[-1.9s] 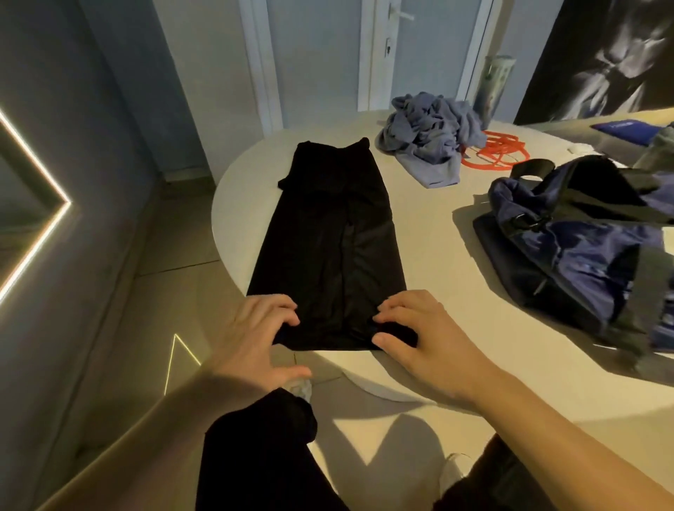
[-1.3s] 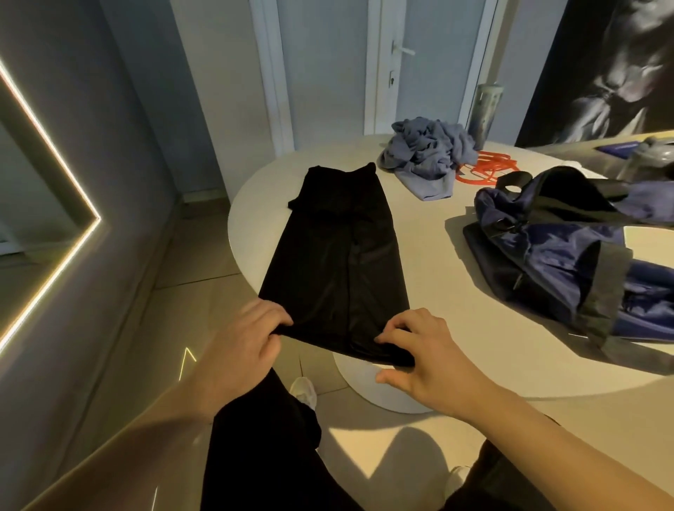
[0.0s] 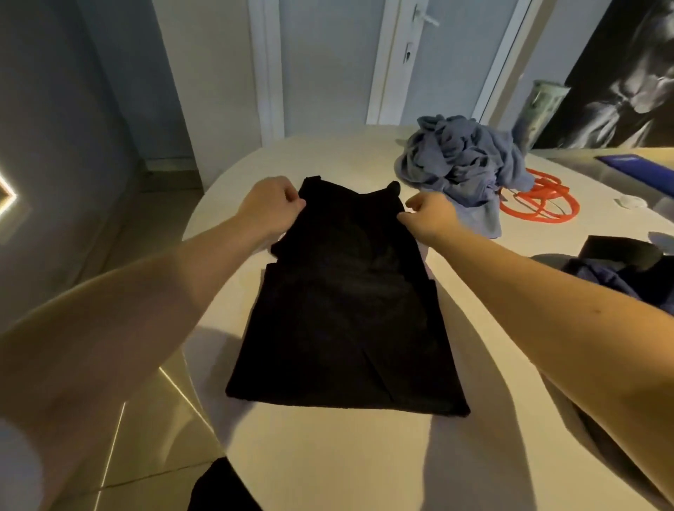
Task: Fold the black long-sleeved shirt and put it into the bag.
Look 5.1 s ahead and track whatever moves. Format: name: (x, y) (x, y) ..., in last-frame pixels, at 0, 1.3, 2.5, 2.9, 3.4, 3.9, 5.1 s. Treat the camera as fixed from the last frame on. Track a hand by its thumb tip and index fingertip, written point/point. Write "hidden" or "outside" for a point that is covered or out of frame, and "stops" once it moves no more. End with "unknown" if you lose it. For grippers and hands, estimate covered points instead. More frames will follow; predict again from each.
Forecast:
black long-sleeved shirt: (348, 300) (363, 350) (355, 342) (358, 341) (365, 355) (386, 368) outside
navy duffel bag: (627, 290) (627, 290) (627, 290) (627, 290) (627, 290) (627, 290) (594, 365)
left hand: (303, 200)/(298, 201) (291, 337)/(318, 300) (398, 329)/(384, 323) (407, 321)/(388, 277) (309, 315)/(252, 293) (362, 319)/(340, 297) outside
right hand: (401, 215)/(409, 207) (451, 318)/(433, 281) (425, 332)/(435, 326) (444, 331)/(446, 324) (437, 358)/(451, 327) (454, 358)/(446, 320) outside

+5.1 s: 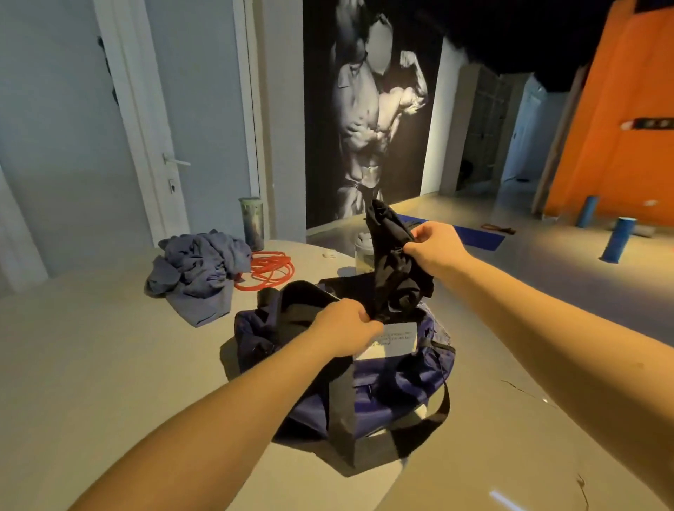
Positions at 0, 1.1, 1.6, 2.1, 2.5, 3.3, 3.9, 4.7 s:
black long-sleeved shirt: (396, 266) (366, 296) (355, 282) (352, 288) (355, 296) (390, 301) (390, 301) (373, 306)
navy duffel bag: (342, 369) (347, 366) (347, 366) (347, 354) (351, 359) (347, 359) stops
left hand: (380, 324)/(368, 331) (333, 308)/(354, 286) (340, 241)/(337, 243) (343, 214)/(339, 217) (350, 250)/(354, 241) (371, 303)/(362, 300) (375, 315)/(395, 300) (417, 303)/(412, 317)
right hand: (406, 251)/(407, 249) (401, 297)/(395, 289) (391, 291)/(367, 278) (378, 272)/(378, 268) (387, 297)/(386, 289) (416, 298)/(407, 294) (407, 303)/(406, 295) (422, 308)/(412, 305)

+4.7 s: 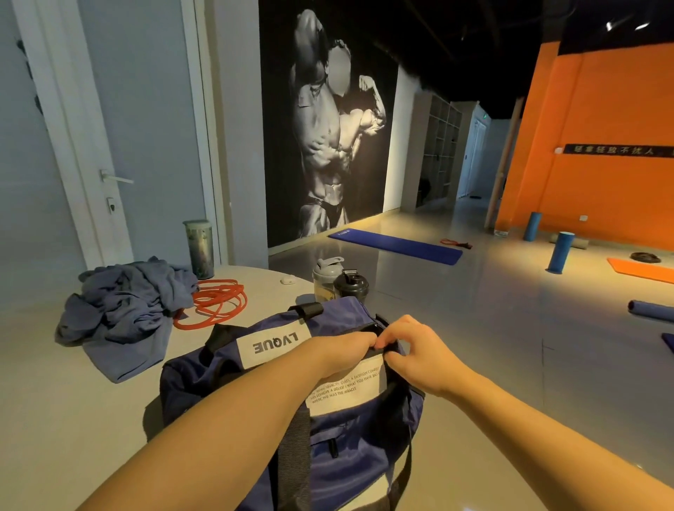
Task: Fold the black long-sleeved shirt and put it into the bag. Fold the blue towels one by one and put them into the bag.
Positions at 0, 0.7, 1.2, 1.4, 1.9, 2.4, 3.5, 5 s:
black long-sleeved shirt: (330, 351) (313, 357) (302, 350) (298, 354) (319, 364) hidden hidden hidden
navy duffel bag: (300, 406) (304, 410) (301, 409) (304, 413) (299, 410) (293, 416) (240, 339) (240, 339)
blue yoga towel: (128, 303) (128, 303) (128, 303) (128, 303) (128, 303) (128, 303) (106, 302) hidden
left hand: (379, 343)/(374, 361) (323, 336)/(327, 305) (327, 280)/(327, 281) (327, 287)/(327, 289) (309, 352)/(316, 351) (152, 416)/(173, 391) (76, 299)/(75, 309) unknown
right hand: (384, 352)/(373, 350) (330, 350)/(337, 365) (313, 332)/(320, 329) (311, 344)/(321, 335) (320, 375)/(339, 386) (232, 351)/(231, 356) (124, 293)/(129, 298) unknown

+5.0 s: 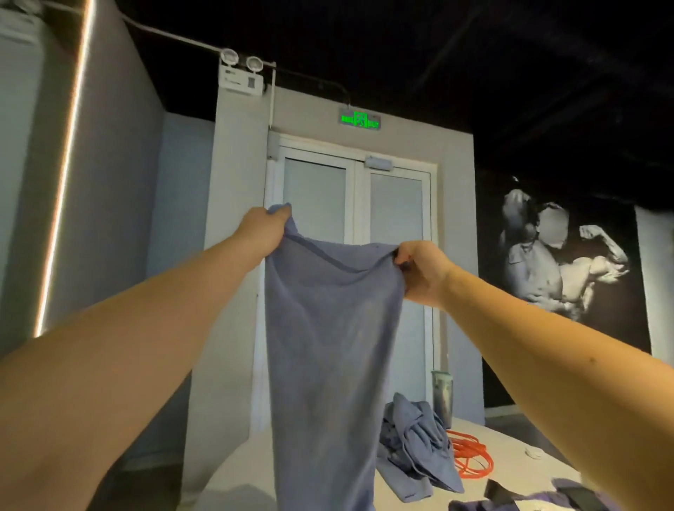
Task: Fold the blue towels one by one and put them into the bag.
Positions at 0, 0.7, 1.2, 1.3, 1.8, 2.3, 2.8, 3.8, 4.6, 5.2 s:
blue yoga towel: (329, 374) (309, 365) (313, 345) (310, 331) outside outside outside outside outside (322, 444)
left hand: (289, 206)/(289, 230) (270, 242)/(268, 247) (262, 212)/(257, 213) (262, 219)/(257, 221) outside outside outside (279, 452)/(278, 455) (284, 435)/(282, 433) (274, 364)/(271, 363)
right hand: (398, 271)/(391, 263) (377, 261)/(370, 262) (371, 240)/(373, 237) (379, 245)/(381, 240) outside outside outside (370, 447)/(375, 453) (372, 441)/(374, 444) (392, 378)/(391, 380)

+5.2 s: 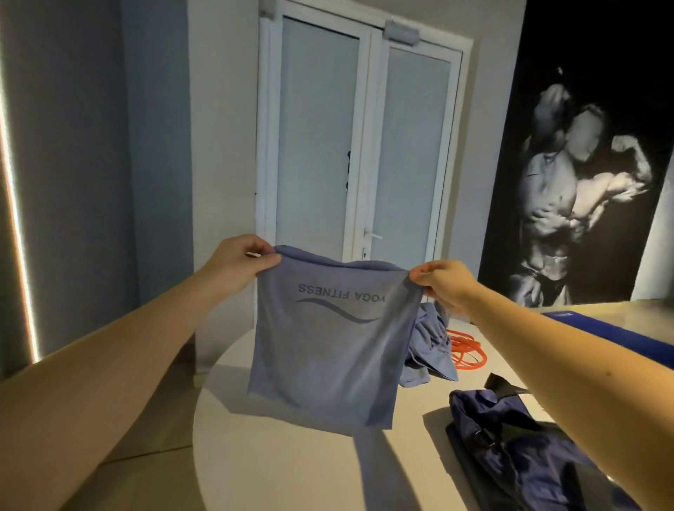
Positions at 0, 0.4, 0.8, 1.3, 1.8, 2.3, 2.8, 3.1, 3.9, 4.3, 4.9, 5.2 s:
blue yoga towel: (332, 339) (345, 355) (358, 373) (349, 374) (345, 376) (348, 335) (337, 484) (334, 486) (334, 489) (333, 468) (344, 476) (346, 482)
left hand: (277, 256)/(274, 256) (281, 252)/(277, 254) (287, 269)/(280, 273) (280, 292)/(286, 282) (283, 288)/(279, 284) (283, 301)/(280, 301) outside (287, 475)/(267, 488) (301, 416)/(285, 393) (353, 483)/(341, 450) outside outside
right hand: (413, 279)/(410, 280) (435, 267)/(438, 268) (444, 281)/(441, 280) (437, 297)/(427, 286) (427, 291)/(424, 291) (431, 313)/(427, 318) outside (418, 474)/(416, 474) (353, 404)/(369, 387) (366, 438)/(371, 427) outside outside

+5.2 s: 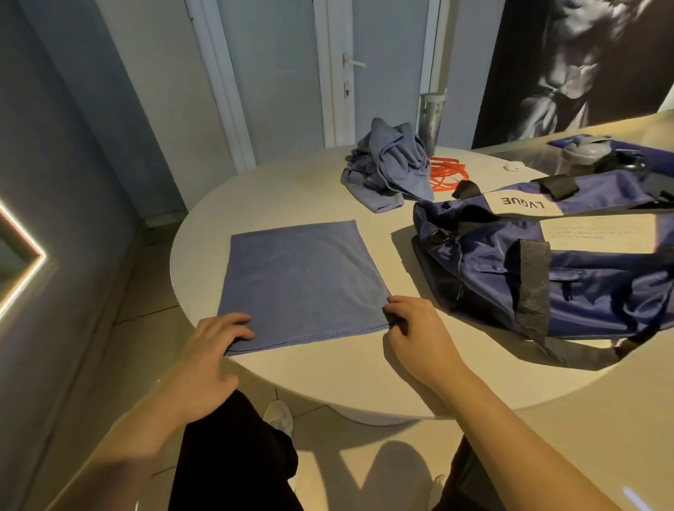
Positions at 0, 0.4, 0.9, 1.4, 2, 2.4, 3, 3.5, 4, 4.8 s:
blue yoga towel: (302, 284) (299, 287) (287, 284) (300, 260) (298, 263) (301, 264) (308, 276) (319, 322) (316, 314) (314, 277)
left hand: (230, 375)/(254, 338) (210, 357)/(228, 341) (197, 310)/(208, 303) (231, 231)/(230, 237) (279, 250)/(268, 242) (284, 260)/(277, 244) (348, 332)/(328, 315) (312, 399)/(317, 367) (299, 350)/(305, 345) (285, 250)/(278, 258)
right hand: (397, 325)/(381, 311) (395, 317)/(384, 313) (383, 271)/(375, 282) (365, 219)/(365, 224) (322, 237)/(328, 225) (338, 236)/(342, 237) (378, 273)/(380, 279) (376, 336)/(378, 319) (376, 382)/(354, 329) (335, 241)/(345, 255)

